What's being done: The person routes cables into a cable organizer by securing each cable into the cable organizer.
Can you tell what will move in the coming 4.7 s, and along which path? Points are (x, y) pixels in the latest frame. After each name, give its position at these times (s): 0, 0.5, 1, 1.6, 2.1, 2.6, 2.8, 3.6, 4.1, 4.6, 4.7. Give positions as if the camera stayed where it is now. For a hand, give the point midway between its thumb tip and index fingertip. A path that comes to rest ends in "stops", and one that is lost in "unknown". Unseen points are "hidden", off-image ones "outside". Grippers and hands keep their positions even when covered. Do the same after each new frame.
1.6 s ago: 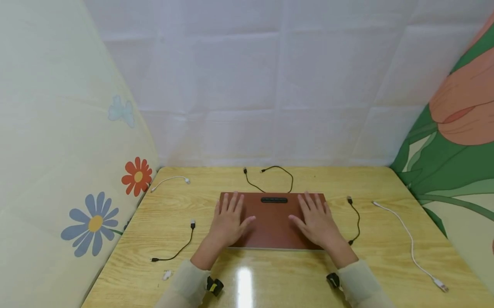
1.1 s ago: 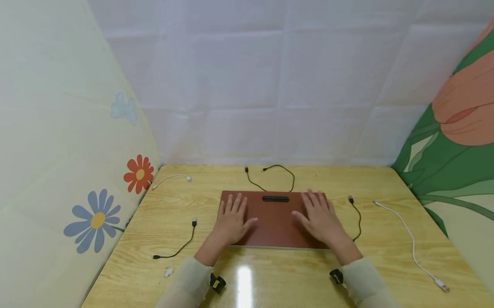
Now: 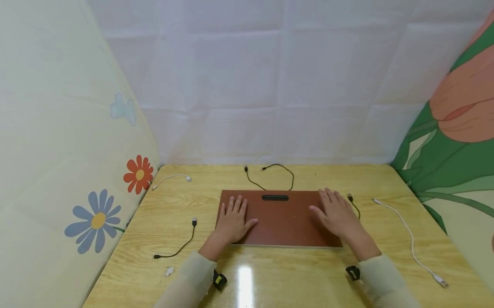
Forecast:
short black USB cable: (359, 215) (359, 215) (359, 215) (359, 215) (359, 215) (359, 215) (359, 215) (353, 222) (354, 223) (348, 223) (348, 223)
right hand: (318, 199) (325, 199) (339, 195) (351, 195) (353, 196) (354, 198) (354, 198) (354, 203) stops

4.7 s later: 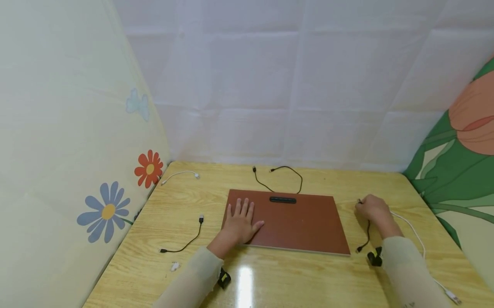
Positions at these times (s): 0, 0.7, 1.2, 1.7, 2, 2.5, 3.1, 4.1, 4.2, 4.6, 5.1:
short black USB cable: (369, 226) (372, 223) (368, 220) (354, 215) (348, 215) (330, 217) (321, 212) (305, 214) (304, 214) (298, 214) (292, 215)
right hand: (368, 210) (368, 198) (360, 195) (349, 187) (342, 185) (327, 188) (317, 187) (300, 189) (299, 189) (293, 190) (287, 190)

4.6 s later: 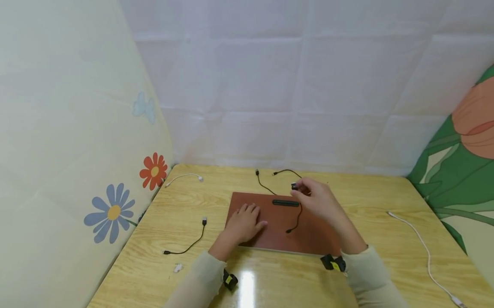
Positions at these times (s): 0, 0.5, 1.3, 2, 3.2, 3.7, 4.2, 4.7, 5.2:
short black USB cable: (299, 214) (293, 214) (282, 214) (279, 214) (277, 219) stops
left hand: (266, 216) (279, 217) (286, 226) (280, 232) (278, 239) stops
right hand: (295, 193) (289, 192) (280, 191) (280, 190) (281, 195) (280, 197) stops

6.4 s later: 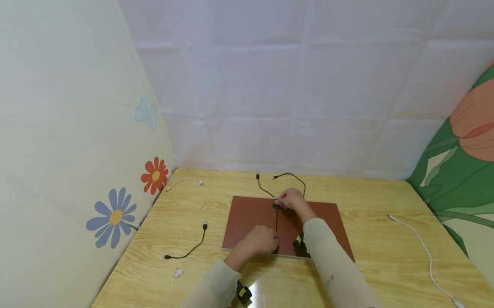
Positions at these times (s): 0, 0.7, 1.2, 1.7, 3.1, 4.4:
left hand: (277, 247) (276, 247) (277, 247) (277, 248) (261, 226) unknown
right hand: (280, 204) (282, 204) (281, 204) (282, 205) (303, 199) (345, 205)

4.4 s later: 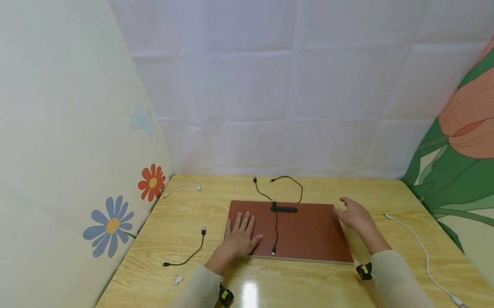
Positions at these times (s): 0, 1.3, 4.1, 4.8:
right hand: (342, 206) (370, 218) unknown

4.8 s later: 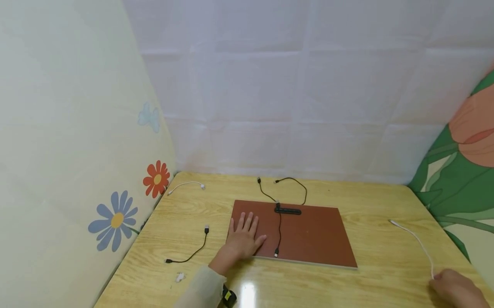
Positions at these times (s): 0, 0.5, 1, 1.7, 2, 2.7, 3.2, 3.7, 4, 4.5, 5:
long white USB cable: hidden hidden hidden (396, 228) (383, 229) (359, 220) (342, 222) (320, 224) (311, 224) (296, 225) (290, 225)

